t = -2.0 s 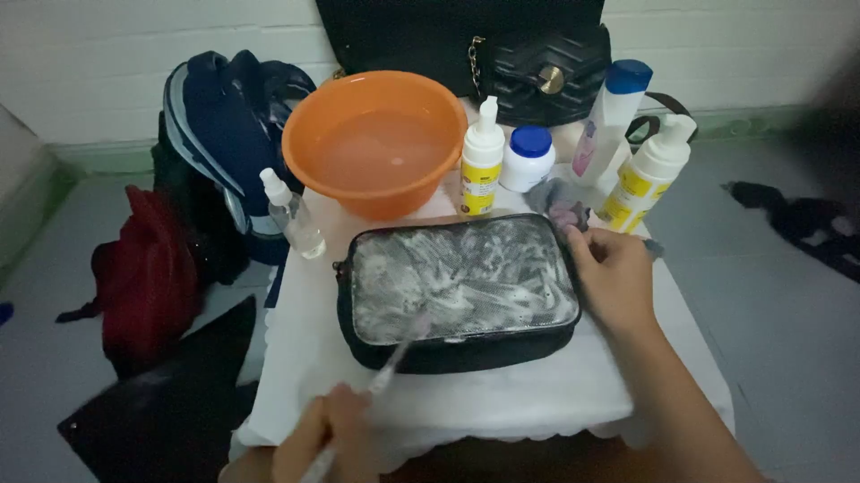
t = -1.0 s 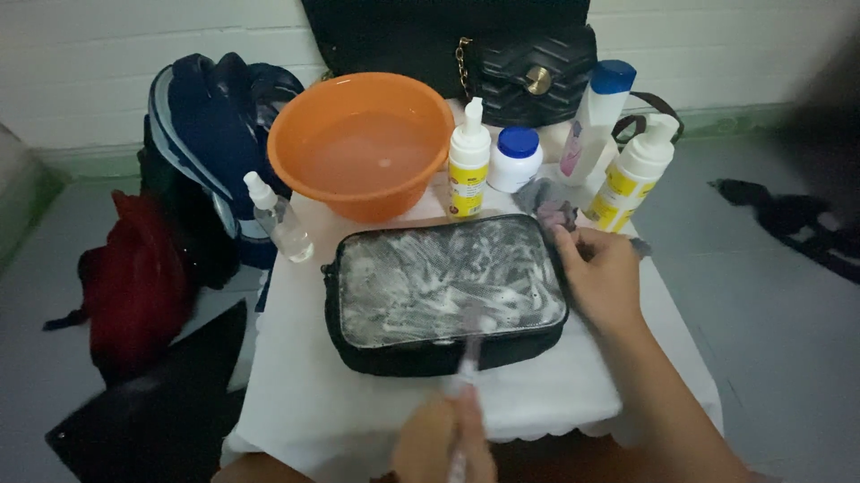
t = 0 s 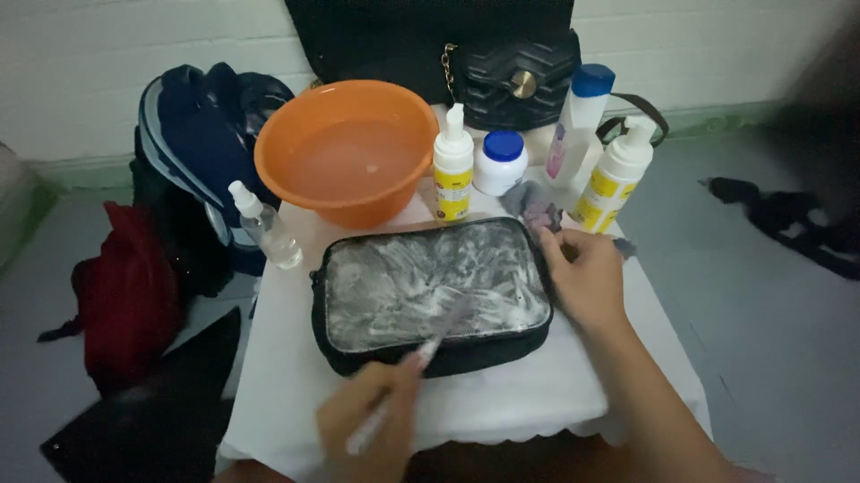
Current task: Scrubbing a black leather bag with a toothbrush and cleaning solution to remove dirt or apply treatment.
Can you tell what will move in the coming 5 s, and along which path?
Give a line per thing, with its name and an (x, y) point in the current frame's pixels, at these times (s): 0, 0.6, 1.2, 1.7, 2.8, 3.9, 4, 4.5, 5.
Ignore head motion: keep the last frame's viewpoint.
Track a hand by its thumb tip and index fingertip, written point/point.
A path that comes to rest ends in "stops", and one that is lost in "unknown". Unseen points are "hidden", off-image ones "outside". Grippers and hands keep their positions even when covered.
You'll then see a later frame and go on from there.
white and pink toothbrush: (413, 365) (364, 358) (368, 358) (425, 325) (480, 294) (466, 371) (409, 353) (328, 346) (323, 320)
left hand: (424, 362)/(413, 387) (348, 382)/(350, 349) (380, 359)/(379, 347) (412, 334)/(413, 332) (473, 306)/(470, 314) (449, 394)/(452, 389) (419, 385)/(420, 386) (331, 360)/(330, 334) (308, 336)/(319, 318)
right hand: (538, 231)/(536, 258) (538, 228)/(544, 268) (541, 231)/(547, 267) (540, 233)/(543, 265) (540, 232)/(542, 266) (539, 231)/(549, 271) stops

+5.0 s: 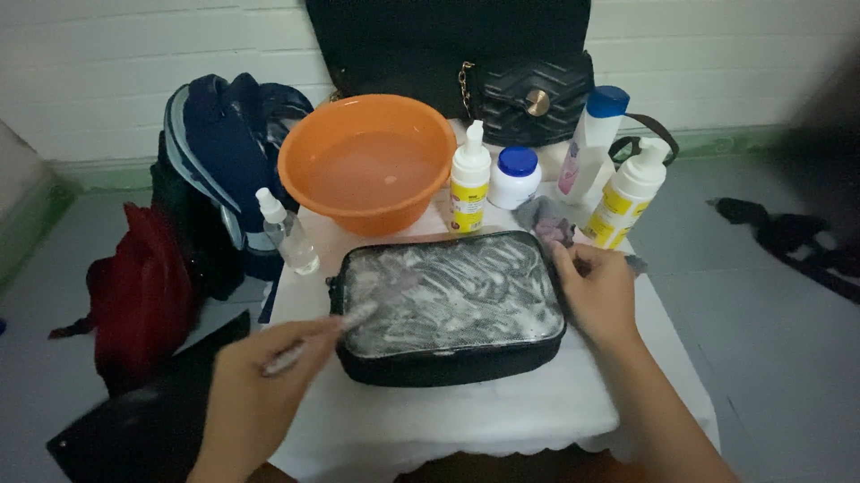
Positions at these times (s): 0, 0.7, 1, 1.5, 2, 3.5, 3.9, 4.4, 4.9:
white and pink toothbrush: (343, 323) (336, 299) (381, 325) (308, 371) (289, 388) (315, 331) (283, 317) (276, 306) (289, 320)
left hand: (328, 338)/(339, 321) (336, 320)/(335, 300) (365, 335)/(367, 317) (312, 387)/(320, 369) (289, 403)/(297, 389) (271, 301)/(291, 325) (243, 307)/(264, 331) (237, 303)/(255, 324) (237, 299)/(263, 321)

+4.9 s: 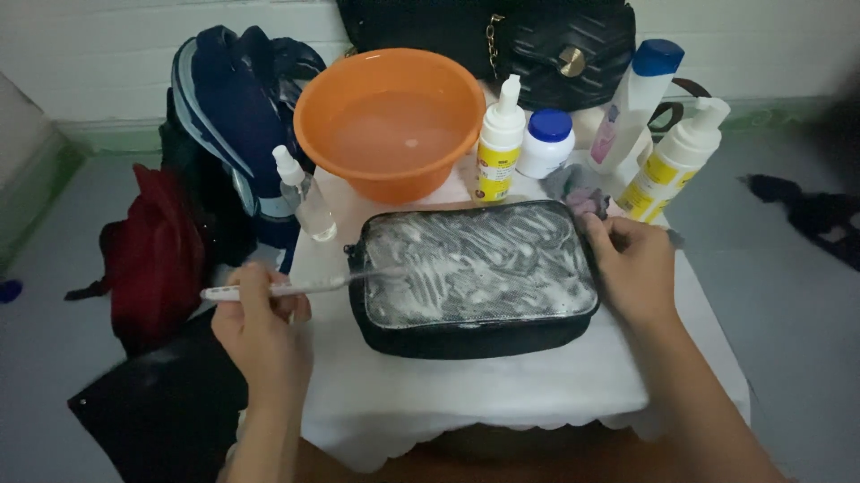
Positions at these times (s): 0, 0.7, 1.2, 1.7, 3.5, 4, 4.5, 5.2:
white and pink toothbrush: (306, 286) (293, 271) (311, 285) (305, 296) (298, 383) (371, 366) (429, 354) (452, 354)
left hand: (253, 263)/(280, 287) (255, 263)/(276, 278) (262, 265)/(281, 291) (258, 269)/(273, 299) (314, 395)/(318, 399) (379, 381)/(394, 381) (389, 367)/(398, 356) (439, 367)/(448, 373)
right hand: (594, 215)/(585, 243) (586, 216)/(593, 255) (586, 216)/(592, 257) (583, 215)/(579, 243) (582, 211)/(589, 254) (584, 212)/(595, 256) (584, 212)/(586, 250) (585, 210)/(600, 258)

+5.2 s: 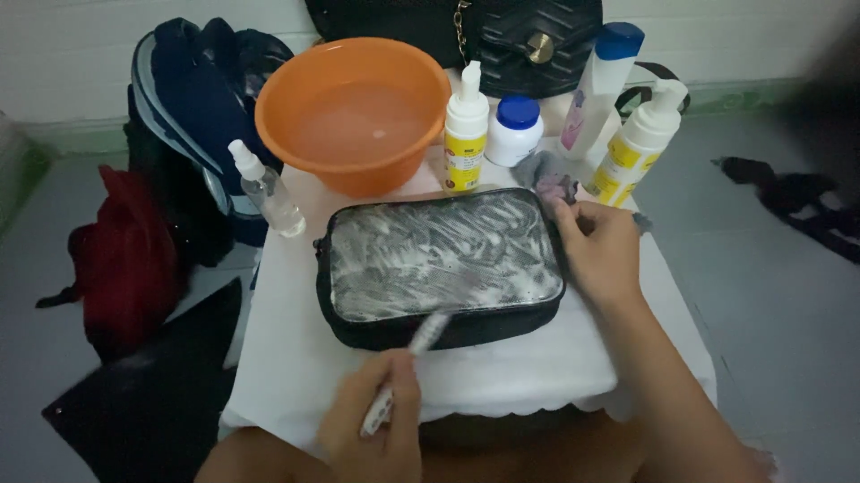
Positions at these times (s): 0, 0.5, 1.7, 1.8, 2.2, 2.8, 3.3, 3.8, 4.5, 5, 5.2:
white and pink toothbrush: (417, 346) (386, 335) (401, 343) (364, 326) (388, 336) (426, 334) (459, 325) (456, 330) (426, 326) (430, 330) (413, 316)
left hand: (403, 359)/(413, 365) (373, 349)/(373, 346) (379, 355)/(391, 346) (374, 353)/(372, 335) (377, 351)/(381, 341) (412, 356)/(409, 336) (449, 348)/(453, 342) (461, 346)/(449, 358) (431, 349)/(427, 351) (426, 345)/(424, 346) (426, 341)/(416, 337)

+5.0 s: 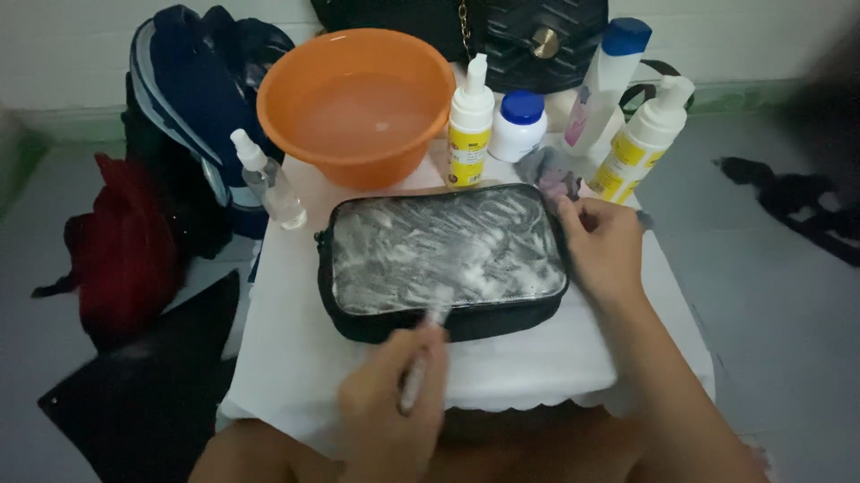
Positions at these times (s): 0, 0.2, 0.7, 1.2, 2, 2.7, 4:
white and pink toothbrush: (433, 322) (416, 307) (424, 309) (441, 312) (465, 306) (374, 310) (279, 248)
left hand: (429, 337)/(427, 338) (428, 333)/(418, 329) (430, 332)/(429, 336) (440, 336)/(437, 338) (465, 322)/(464, 334) (354, 315)/(360, 312) (219, 253)/(263, 262)

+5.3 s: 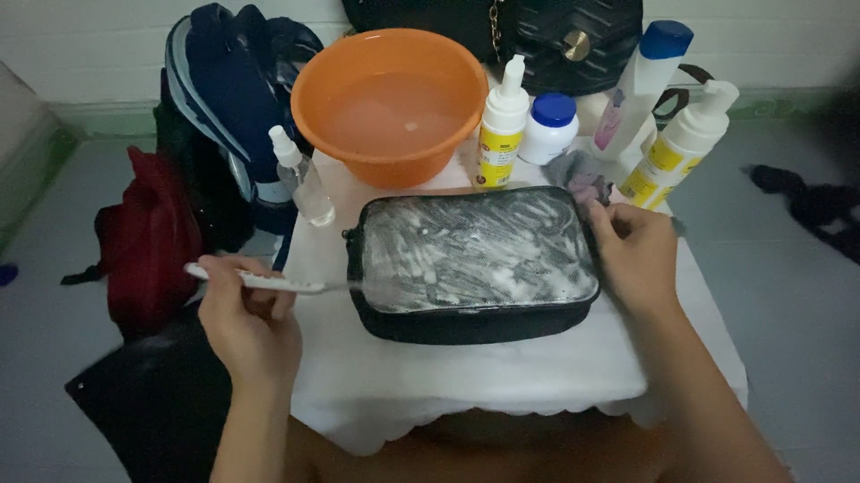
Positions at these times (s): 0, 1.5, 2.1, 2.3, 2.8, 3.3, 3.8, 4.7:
white and pink toothbrush: (293, 284) (331, 260) (335, 264) (332, 260) (336, 260) (342, 272) (384, 351) (495, 340)
left hand: (196, 256)/(254, 277) (283, 258)/(314, 265) (286, 258)/(319, 270) (290, 260)/(318, 277) (294, 257)/(323, 273) (289, 259)/(322, 271) (384, 392)/(383, 370) (375, 261)/(374, 288)
right hand: (597, 200)/(588, 230) (596, 199)/(587, 228) (596, 200)/(588, 231) (597, 202)/(587, 232) (598, 202)/(589, 232) (597, 199)/(589, 230) (608, 283)/(601, 286) (487, 376)/(481, 348)

